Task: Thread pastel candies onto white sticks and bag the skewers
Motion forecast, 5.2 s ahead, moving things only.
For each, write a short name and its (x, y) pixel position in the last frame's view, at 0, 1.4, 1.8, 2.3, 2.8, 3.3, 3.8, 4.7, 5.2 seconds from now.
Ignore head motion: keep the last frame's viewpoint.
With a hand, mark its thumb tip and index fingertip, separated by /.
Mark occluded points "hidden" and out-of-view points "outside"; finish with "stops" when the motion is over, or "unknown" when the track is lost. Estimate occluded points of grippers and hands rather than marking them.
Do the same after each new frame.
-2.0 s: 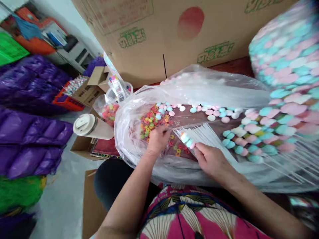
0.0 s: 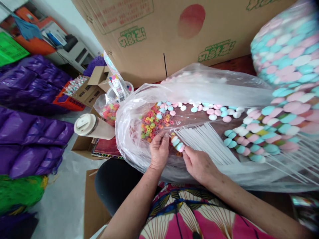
white stick with pastel candies: (178, 144) (187, 149) (188, 142) (180, 144) (186, 133) (187, 111) (185, 114) (182, 138) (181, 139)
blue macaron candy: hidden hidden hidden hidden hidden hidden (175, 123) (163, 129) (166, 131)
left hand: (167, 134)/(170, 133) (165, 140)/(167, 137) (160, 128)/(163, 129) (171, 136)/(168, 135) (180, 129)/(183, 128) (173, 114)/(175, 113) (176, 119)/(180, 118) (166, 133)/(164, 125) (165, 136)/(167, 128)
right hand: (185, 153)/(182, 152) (192, 155)/(188, 156) (194, 150)/(193, 157) (189, 151)/(186, 156) (191, 145)/(184, 143) (193, 111)/(190, 111) (174, 122)/(173, 124) (190, 145)/(190, 152) (190, 147)/(191, 152)

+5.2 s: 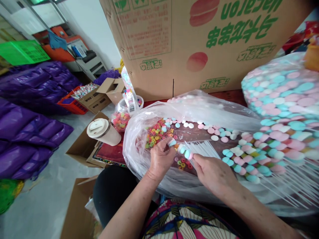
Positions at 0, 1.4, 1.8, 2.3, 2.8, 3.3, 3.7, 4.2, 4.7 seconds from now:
white stick with pastel candies: (185, 152) (171, 151) (169, 153) (172, 155) hidden hidden hidden hidden hidden
white stick with pastel candies: hidden hidden hidden hidden hidden (215, 145) (206, 146) (189, 128) (174, 147)
blue macaron candy: (172, 143) (165, 143) (161, 144) (166, 146) hidden hidden hidden hidden hidden
white macaron candy: hidden hidden hidden hidden hidden hidden (173, 139) (166, 144) (169, 146)
left hand: (171, 148)/(173, 140) (160, 135)/(164, 138) (155, 130)/(162, 139) (167, 132)/(168, 143) (175, 146)/(175, 145) (197, 128)/(195, 127) (176, 141)/(177, 138) (171, 144)/(169, 143) (171, 149)/(173, 145)
right hand: (193, 160)/(193, 165) (176, 159)/(172, 162) (173, 162)/(172, 171) (177, 165)/(173, 161) (310, 136)/(307, 150) (219, 150)/(220, 156) (205, 150)/(204, 154) (181, 132)/(181, 134) (173, 147)/(172, 150)

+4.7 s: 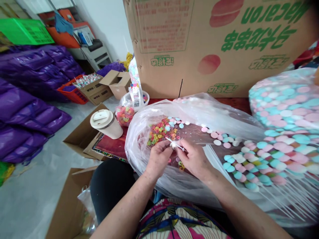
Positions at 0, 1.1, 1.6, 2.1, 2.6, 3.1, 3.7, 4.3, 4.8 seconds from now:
white stick with pastel candies: (178, 146) (181, 151) (176, 154) (188, 151) (183, 150) (191, 145) (182, 146) (184, 133) (181, 127)
white macaron candy: (173, 145) (172, 147) (172, 152) (187, 150) (182, 149) (190, 145) (181, 146) (184, 133) (181, 126)
green candy ring: hidden hidden hidden hidden (175, 145) (187, 142) (177, 144) (181, 131) (179, 129)
left hand: (176, 148)/(178, 144) (172, 152)/(173, 146) (172, 155)/(173, 149) (168, 140)/(170, 139) (170, 143)/(173, 143) (174, 134)/(176, 134) (176, 140)/(172, 137) (177, 133)/(180, 129) (168, 128)/(166, 126)
right hand: (177, 147)/(176, 149) (189, 160)/(182, 153) (183, 161)/(179, 161) (193, 155)/(191, 160) (188, 155)/(186, 158) (195, 151)/(192, 155) (187, 153)/(184, 155) (187, 136)/(183, 137) (184, 132)/(182, 131)

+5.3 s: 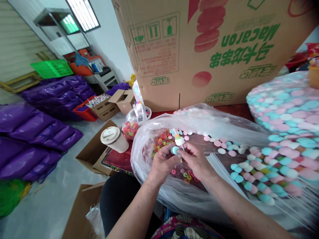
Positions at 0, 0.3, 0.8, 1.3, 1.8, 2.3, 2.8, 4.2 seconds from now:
white stick with pastel candies: (180, 143) (179, 147) (180, 161) (180, 160) (175, 160) (170, 160) (176, 162) (191, 160)
white macaron candy: (180, 141) (179, 145) (180, 160) (180, 159) (175, 159) (169, 160) hidden (192, 162)
blue macaron candy: (175, 151) (174, 153) (166, 149) (168, 151) (168, 152) (166, 154) (177, 164) (185, 158)
green candy ring: (178, 137) (176, 142) (175, 158) (175, 157) (171, 157) hidden hidden (189, 161)
left hand: (182, 157)/(179, 145) (180, 158)/(176, 147) (170, 152)/(166, 147) (170, 157)/(167, 148) (169, 156)/(167, 150) (164, 143)/(166, 147) (175, 151)/(177, 158) (184, 153)/(182, 154)
right hand: (178, 149)/(180, 152) (176, 154)/(177, 157) (188, 169)/(184, 170) (189, 170)/(187, 171) (183, 168)/(179, 169) (174, 166)/(175, 176) (180, 168)/(173, 168) (196, 166)/(198, 175)

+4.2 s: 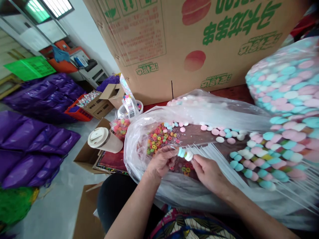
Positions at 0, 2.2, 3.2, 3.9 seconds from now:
white stick with pastel candies: (187, 155) hidden (176, 143) (182, 159)
white macaron candy: (189, 156) hidden (177, 146) (185, 161)
blue macaron candy: (181, 153) hidden (172, 138) (178, 156)
pink macaron candy: hidden (173, 151) (166, 150) (165, 149)
red candy ring: (175, 151) hidden (168, 132) (172, 153)
left hand: (179, 149)/(177, 149) (171, 147)/(168, 144) (169, 152)/(167, 147) (168, 151)/(166, 147)

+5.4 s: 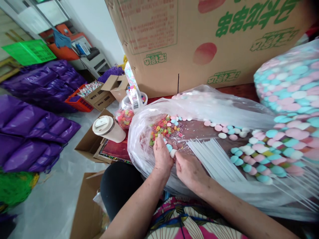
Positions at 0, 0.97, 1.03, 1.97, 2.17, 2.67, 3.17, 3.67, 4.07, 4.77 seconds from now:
white stick with pastel candies: (171, 151) (274, 124) outside hidden hidden hidden hidden hidden hidden hidden
thin white stick: hidden hidden hidden (225, 146) (217, 128) (193, 126) (187, 140) (190, 151) (192, 157) (190, 152)
white macaron candy: (173, 153) (287, 131) outside hidden hidden hidden hidden hidden hidden hidden
blue macaron candy: (169, 148) (267, 120) hidden hidden hidden hidden hidden hidden hidden hidden
pink macaron candy: (164, 141) (250, 109) hidden hidden hidden hidden hidden hidden hidden hidden
blue candy disc: hidden hidden hidden hidden hidden (175, 134) (175, 138) (174, 143) (178, 147) (175, 143)
pink candy disc: hidden hidden hidden hidden hidden (185, 131) (175, 140) (175, 142) (179, 145) (176, 145)
left hand: (160, 132)/(167, 141) (179, 122)/(180, 120) (183, 126)/(175, 121) (173, 123)/(172, 124) (174, 121)/(173, 121) (174, 141)/(173, 137) (178, 146)/(178, 137) (179, 147)/(175, 140) (182, 154)/(182, 142) (179, 147)/(177, 142)
right hand: (179, 160)/(175, 161) (297, 150)/(281, 152) outside (226, 145)/(230, 151) (219, 132)/(215, 133) (186, 129)/(187, 134) (175, 140)/(176, 142) (174, 143)/(173, 142) (179, 143)/(181, 146) (178, 143)/(176, 144)

